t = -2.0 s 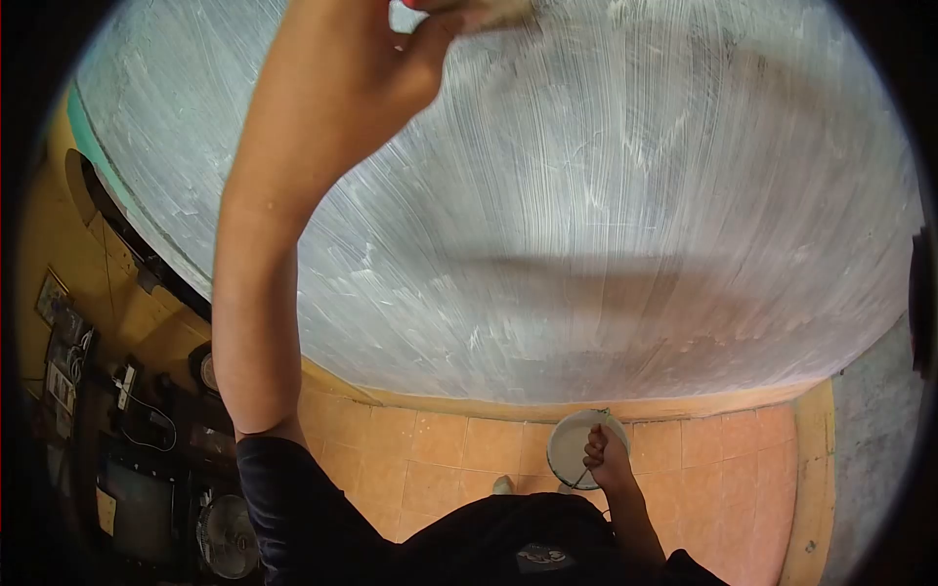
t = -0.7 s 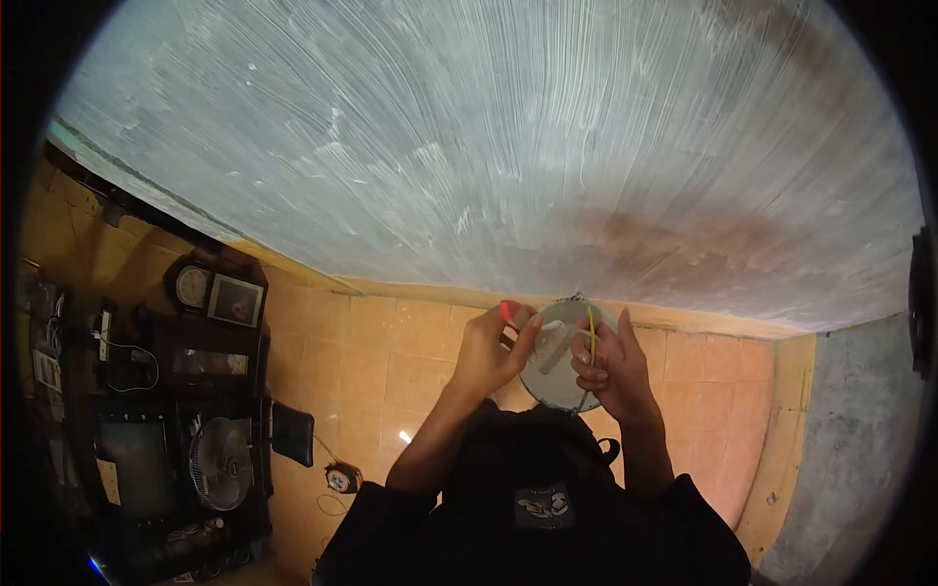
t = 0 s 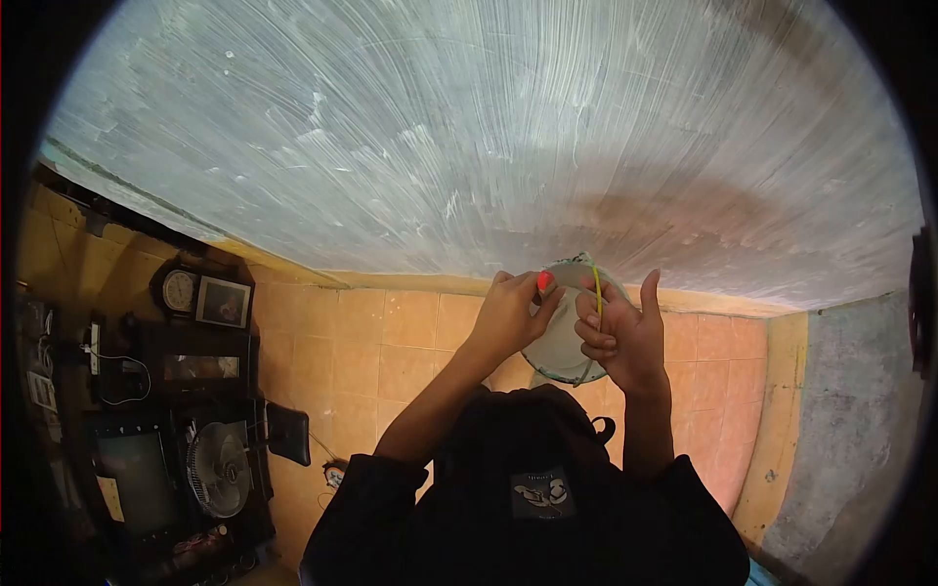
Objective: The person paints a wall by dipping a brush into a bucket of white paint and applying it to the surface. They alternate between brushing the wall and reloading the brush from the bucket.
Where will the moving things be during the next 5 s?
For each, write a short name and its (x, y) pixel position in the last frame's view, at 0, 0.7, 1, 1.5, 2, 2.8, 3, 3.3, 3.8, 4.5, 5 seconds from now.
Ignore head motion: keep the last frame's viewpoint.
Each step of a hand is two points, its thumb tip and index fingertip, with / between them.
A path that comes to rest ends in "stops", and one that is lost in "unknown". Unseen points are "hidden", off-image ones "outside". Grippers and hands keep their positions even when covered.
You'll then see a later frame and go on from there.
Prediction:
paintbrush with red-tipped handle: (547, 296) (528, 304) (533, 299) (510, 285) (477, 287) (413, 147) (354, 24) hidden (461, 195) (484, 262) (469, 177)
small paint bucket with handle: (572, 321) (559, 327) (558, 326) (548, 311) (548, 322) (553, 337) (549, 333) (550, 331) (566, 332) stops
left hand: (558, 296)/(548, 297) (540, 300)/(533, 296) (536, 309)/(534, 297) (514, 301)/(511, 288) (475, 309)/(478, 292) (412, 186)/(422, 166) (352, 64)/(363, 39) unknown
right hand: (657, 270)/(585, 286) (632, 272)/(571, 291) (615, 278)/(572, 290) (579, 288)/(570, 291) (564, 286)/(554, 289) (572, 303)/(559, 304) (574, 301)/(561, 304) (578, 302)/(566, 303) (595, 306)/(583, 306) (601, 313)/(588, 314) (595, 309)/(582, 309)

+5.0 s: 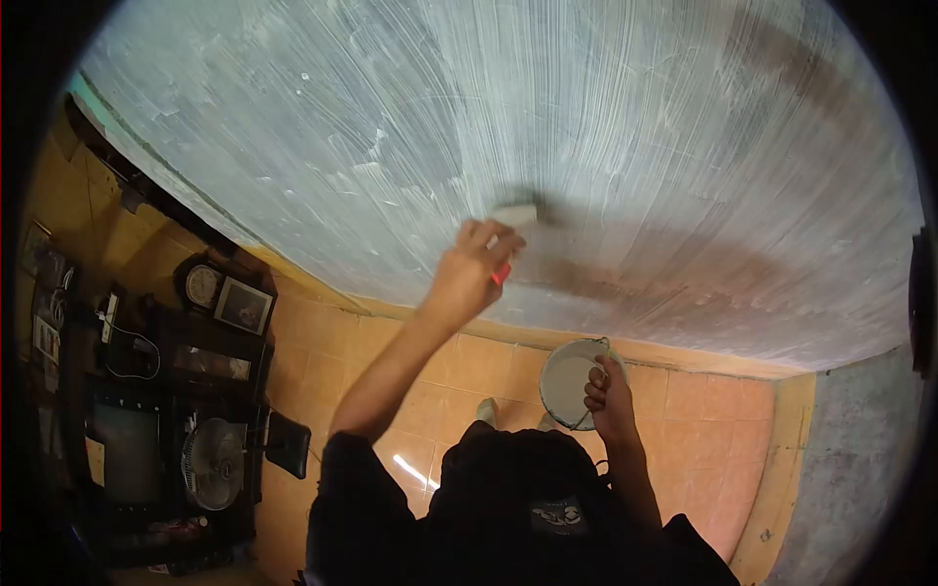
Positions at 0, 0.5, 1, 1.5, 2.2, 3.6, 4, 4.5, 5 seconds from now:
paintbrush with red-tipped handle: (510, 230) (469, 62) (516, 309) (484, 273) outside (469, 258) (487, 308) (485, 292) (450, 334)
small paint bucket with handle: (583, 384) (575, 381) (577, 389) (565, 388) (534, 380) (509, 383) (519, 393) (516, 402) (506, 392)
left hand: (503, 262)/(522, 243) (472, 130)/(502, 89) (517, 340)/(523, 324) (483, 296)/(492, 286) (308, 15)/outside (462, 299)/(476, 280) (488, 338)/(491, 323) (487, 316)/(494, 304) (452, 341)/(453, 331)
right hand: (607, 359)/(595, 359) (601, 357)/(590, 355) (605, 363)/(593, 364) (591, 364)/(582, 365) (557, 356)/(550, 354) (529, 359)/(524, 359) (546, 375)/(539, 373) (536, 381)/(531, 382) (525, 369)/(518, 368)

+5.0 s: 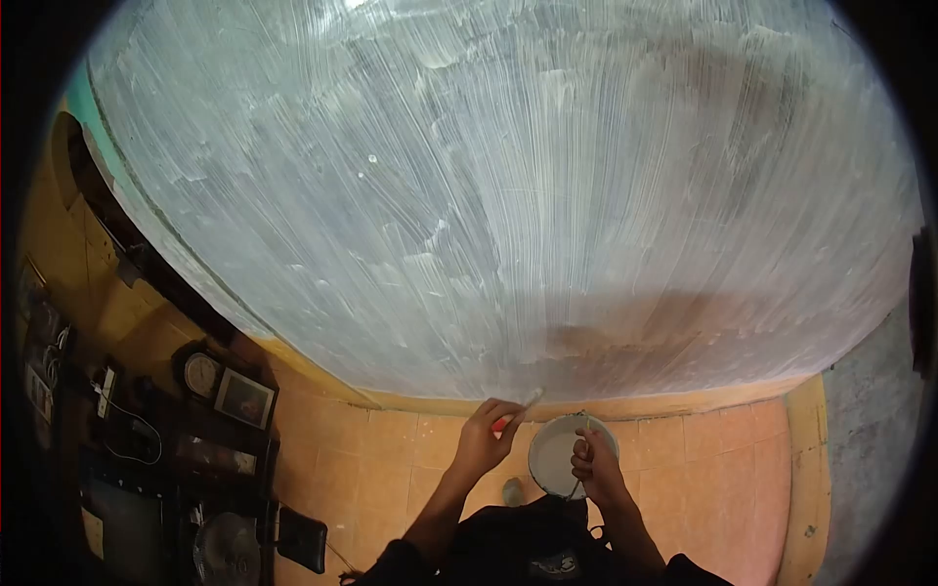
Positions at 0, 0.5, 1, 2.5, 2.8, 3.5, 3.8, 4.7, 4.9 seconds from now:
paintbrush with red-tipped handle: (517, 412) (496, 437) (504, 433) (459, 387) (460, 375) (481, 374) (494, 396) (413, 175) (383, 40)
small paint bucket with handle: (573, 456) (551, 454) (549, 442) (453, 402) (467, 398) (495, 391) (507, 401) (544, 421) (544, 425)
left hand: (520, 418)/(520, 408) (496, 430)/(496, 428) (504, 426)/(503, 423) (466, 386)/(459, 382) (463, 378)/(460, 371) (484, 388)/(481, 376) (493, 410)/(494, 399) (401, 199)/(415, 189) (370, 59)/(384, 45)
right hand: (588, 432)/(580, 433) (580, 421)/(562, 425) (576, 406)/(552, 413) (509, 357)/(466, 369) (522, 353)/(479, 365) (531, 368)/(516, 365) (537, 376)/(522, 371) (562, 392)/(551, 389) (563, 397)/(552, 393)

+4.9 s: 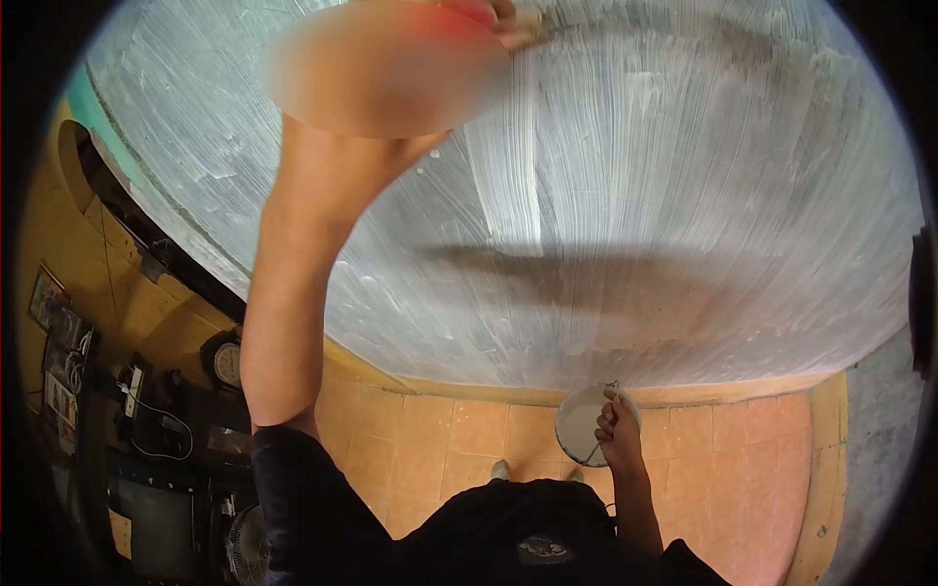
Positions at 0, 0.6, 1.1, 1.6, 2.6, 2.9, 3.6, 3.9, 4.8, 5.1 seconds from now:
paintbrush with red-tipped handle: (495, 23) (555, 260) (542, 329) (438, 50) (550, 296) (533, 242) (509, 282) (421, 114) (554, 384) (551, 359)
small paint bucket with handle: (598, 425) (606, 431) (610, 434) (602, 438) (626, 434) (618, 436) (616, 434) (607, 435) (628, 438) (624, 435)
left hand: (475, 46)/(498, 30) (561, 306)/(566, 303) (536, 358)/(550, 344) (450, 100)/(457, 76) (543, 330)/(560, 313) (543, 294)/(552, 275) (497, 311)/(514, 299) (427, 169)/(440, 132) (552, 411)/(559, 397) (552, 385)/(560, 371)
right hand: (618, 397)/(606, 393) (624, 405)/(614, 402) (630, 408)/(618, 406) (622, 414)/(611, 410) (642, 410)/(632, 407) (634, 411)/(624, 409) (631, 410)/(622, 408) (625, 410)/(615, 408) (646, 416)/(637, 412) (645, 414)/(635, 410)

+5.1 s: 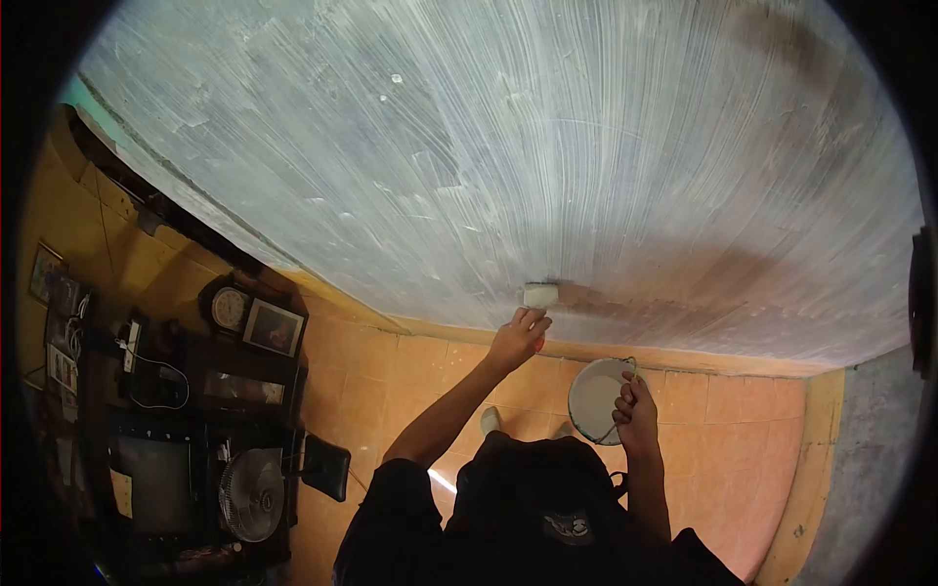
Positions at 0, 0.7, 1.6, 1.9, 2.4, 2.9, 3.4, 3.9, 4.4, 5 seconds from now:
paintbrush with red-tipped handle: (539, 308) (540, 323) (513, 267) (520, 312) (518, 320) (486, 266) (519, 334) (510, 253) outside (513, 198)
small paint bucket with handle: (610, 400) (620, 400) (610, 410) (614, 415) (617, 415) (610, 412) (604, 409) (600, 402) (587, 397) (589, 396)
left hand: (539, 336)/(548, 322) (538, 356)/(547, 340) (524, 309)/(535, 294) (521, 346)/(528, 334) (516, 343)/(526, 332) (492, 309)/(502, 293) (517, 363)/(524, 350) (506, 281)/(519, 266) outside (509, 243)/(524, 218)

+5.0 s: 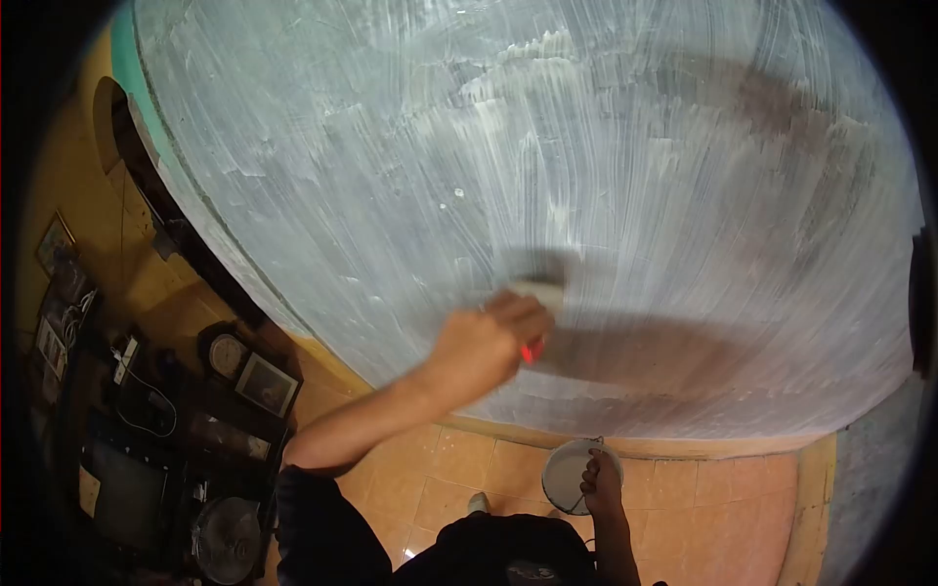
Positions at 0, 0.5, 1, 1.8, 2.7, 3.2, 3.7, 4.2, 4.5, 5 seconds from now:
paintbrush with red-tipped handle: (535, 311) (343, 14) (493, 408) (458, 427) (467, 428) (457, 416) (465, 417) (494, 436) (517, 448) (530, 471)
small paint bucket with handle: (582, 476) (571, 479) (556, 467) (482, 446) (479, 443) (477, 442) (485, 436) (524, 445) (547, 454) (566, 445)
left hand: (529, 345)/(543, 327) (372, 20)/outside (494, 406)/(494, 398) (463, 417)/(460, 415) (473, 426)/(468, 420) (462, 417)/(459, 409) (469, 427)/(466, 416) (491, 453)/(492, 442) (514, 465)/(518, 449) (517, 489)/(520, 483)
right hand: (597, 453)/(592, 452) (587, 456)/(582, 456) (574, 444)/(564, 444) (544, 419)/(495, 422) unknown

